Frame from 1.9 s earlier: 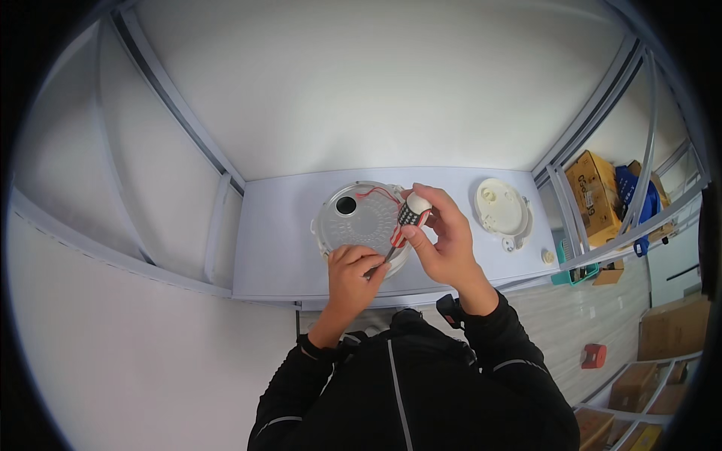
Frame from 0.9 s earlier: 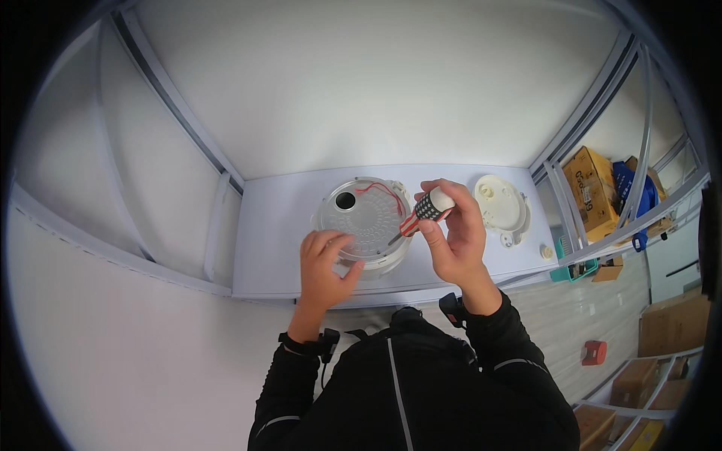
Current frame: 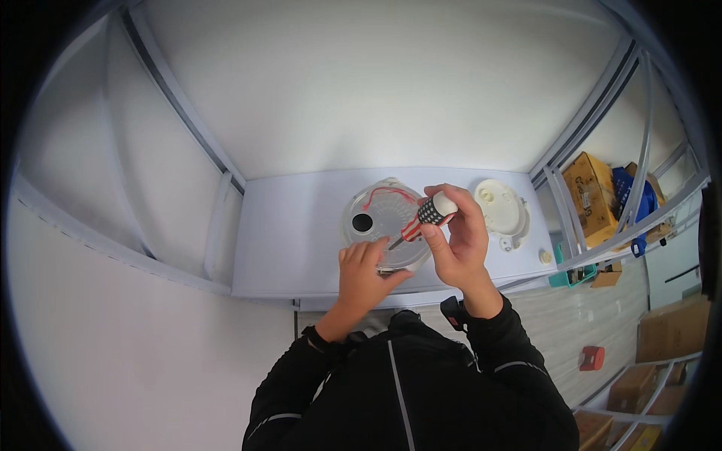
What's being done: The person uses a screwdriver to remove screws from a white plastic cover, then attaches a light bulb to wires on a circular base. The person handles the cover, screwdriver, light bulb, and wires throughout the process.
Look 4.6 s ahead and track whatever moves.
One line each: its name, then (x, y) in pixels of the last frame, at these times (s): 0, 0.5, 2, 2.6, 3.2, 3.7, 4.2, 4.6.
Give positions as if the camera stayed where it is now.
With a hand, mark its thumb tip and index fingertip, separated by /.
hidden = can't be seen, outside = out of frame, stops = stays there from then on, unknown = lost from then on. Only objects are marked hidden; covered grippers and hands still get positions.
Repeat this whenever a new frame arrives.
screwdriver with stars-and-stripes handle: (425, 218) (414, 223) (407, 229) (400, 236) (387, 243) (393, 247) (386, 246) (390, 242)
left hand: (409, 273)/(389, 240) (378, 271)/(375, 261) (390, 273)/(379, 263) stops
right hand: (423, 229)/(439, 186) (412, 233)/(424, 189) (406, 241)/(416, 198) (400, 246)/(404, 209) (387, 260)/(382, 226) (394, 261)/(388, 226) (390, 255)/(381, 220) (387, 256)/(382, 218)

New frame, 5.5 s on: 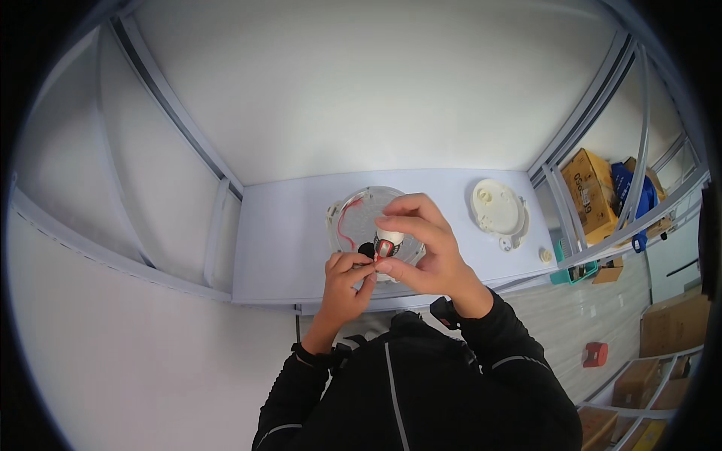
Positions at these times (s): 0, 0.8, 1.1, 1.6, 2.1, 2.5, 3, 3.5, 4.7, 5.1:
right hand: (382, 256)/(379, 219) (396, 254)/(385, 231) (398, 253)/(388, 226) (395, 261)/(387, 224) (396, 264)/(388, 226) (392, 264)/(382, 230) (385, 264)/(374, 229) (386, 261)/(369, 233) (382, 252)/(371, 217) (388, 254)/(373, 221)

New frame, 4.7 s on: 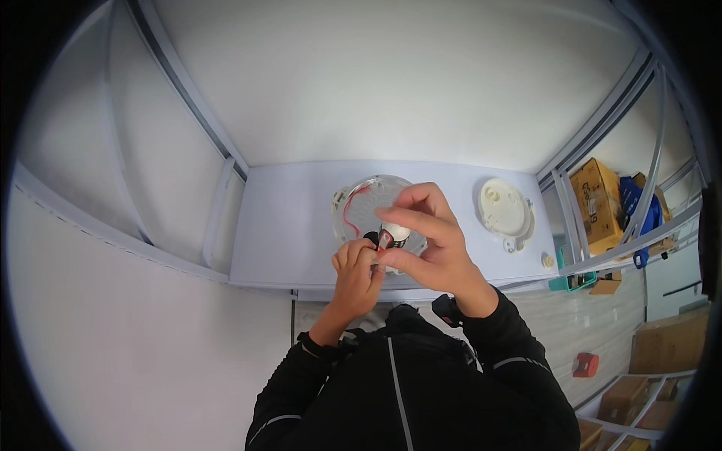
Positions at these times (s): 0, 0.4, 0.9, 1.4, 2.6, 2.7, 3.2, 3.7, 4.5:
screwdriver with stars-and-stripes handle: (390, 238) (391, 242) (395, 236) (391, 234) (391, 226) (395, 222) (416, 213) (433, 210) (421, 222)
left hand: (381, 268)/(378, 257) (381, 268)/(378, 259) (382, 268)/(379, 259) (384, 267)/(380, 258) (384, 265)/(380, 260) (384, 265)/(380, 260) (387, 263)/(386, 255) (375, 265)/(360, 234) (397, 273)/(370, 254)
right hand: (390, 244)/(381, 206) (395, 246)/(383, 211) (397, 246)/(387, 211) (390, 251)/(383, 208) (386, 243)/(388, 194) (387, 238)/(393, 190) (412, 224)/(423, 179) (429, 219)/(445, 175) (414, 237)/(430, 189)

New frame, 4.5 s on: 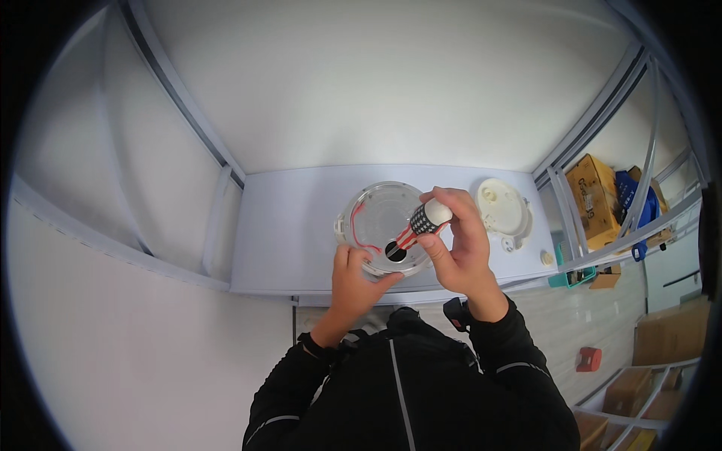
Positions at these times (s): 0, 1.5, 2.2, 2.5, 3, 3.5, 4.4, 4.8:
screwdriver with stars-and-stripes handle: (422, 224) (401, 244) (395, 246) (396, 242) (400, 246) (411, 245) (420, 242) (427, 242)
left hand: (398, 276)/(370, 258) (390, 272)/(381, 264) (389, 271)/(382, 262) (382, 270)/(379, 261) (383, 271)/(377, 260) (391, 269)/(378, 260) (391, 263)/(386, 254) (390, 263)/(387, 255)
right hand: (415, 240)/(429, 192) (401, 252)/(395, 215) (393, 248)/(384, 218) (395, 248)/(387, 222) (401, 254)/(392, 223) (409, 251)/(400, 221) (426, 244)/(418, 216) (429, 244)/(427, 216)

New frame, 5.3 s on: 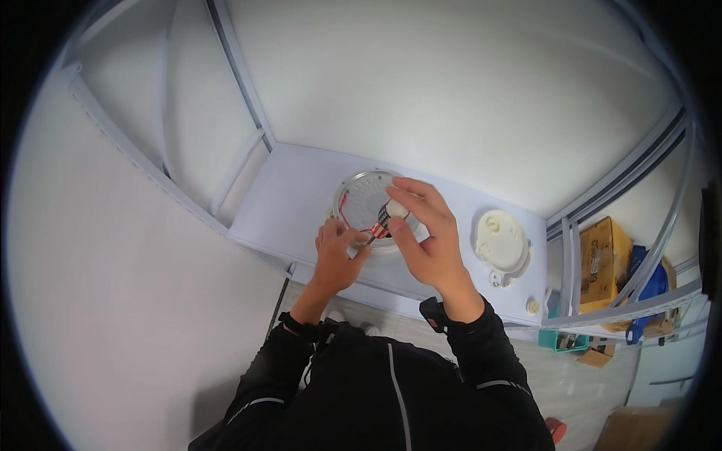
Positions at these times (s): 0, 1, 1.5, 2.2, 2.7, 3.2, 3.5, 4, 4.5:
right hand: (390, 223)/(390, 192) (387, 223)/(381, 192) (388, 223)/(376, 194) (389, 218)/(382, 185) (384, 225)/(376, 188) (383, 228)/(374, 187) (379, 227)/(376, 186) (381, 221)/(376, 185) (379, 227)/(372, 190)

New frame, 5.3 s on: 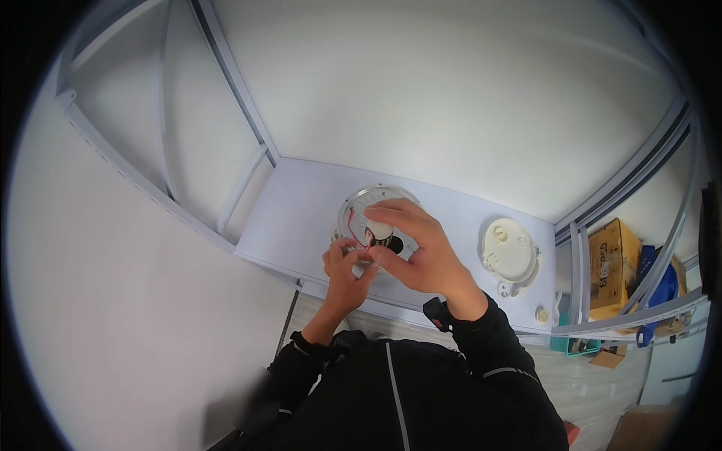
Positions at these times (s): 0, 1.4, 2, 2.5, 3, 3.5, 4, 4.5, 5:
screwdriver with stars-and-stripes handle: (377, 235) (419, 212) (413, 216) (412, 220) (391, 236) (386, 238) (381, 240) (372, 246) (378, 240)
left hand: (373, 268)/(370, 257) (368, 263)/(368, 254) (355, 263)/(346, 234) (383, 270)/(364, 245) (381, 275)/(368, 257) stops
right hand: (377, 249)/(366, 215) (427, 218)/(432, 184) (421, 222)/(425, 188) (417, 230)/(426, 193) (396, 243)/(397, 209) unknown

